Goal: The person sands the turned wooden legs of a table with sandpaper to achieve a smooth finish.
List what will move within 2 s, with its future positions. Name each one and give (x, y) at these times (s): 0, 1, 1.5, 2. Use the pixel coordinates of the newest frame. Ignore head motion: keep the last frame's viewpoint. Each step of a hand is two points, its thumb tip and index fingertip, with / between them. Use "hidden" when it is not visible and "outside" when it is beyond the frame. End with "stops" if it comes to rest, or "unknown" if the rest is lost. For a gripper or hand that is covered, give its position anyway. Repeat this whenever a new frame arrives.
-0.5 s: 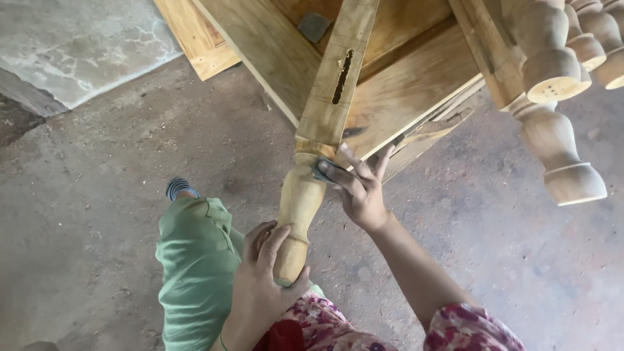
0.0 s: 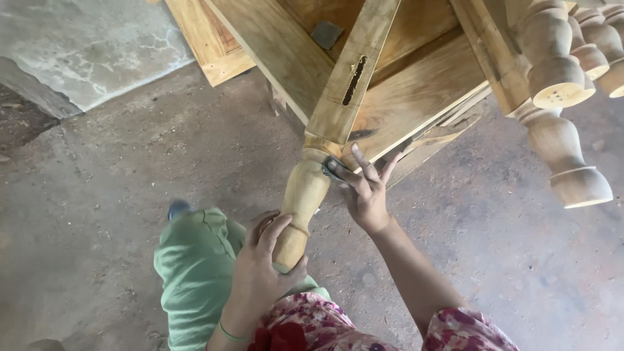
folded gray sandpaper piece: (331, 169) (322, 158) (345, 184) (312, 151)
left hand: (304, 260)/(287, 216) (300, 257)/(282, 214) (289, 259)/(273, 216) (286, 254)/(272, 212)
right hand: (341, 180)/(336, 170) (329, 168)/(330, 160) (350, 192)/(351, 189) (318, 151)/(327, 147)

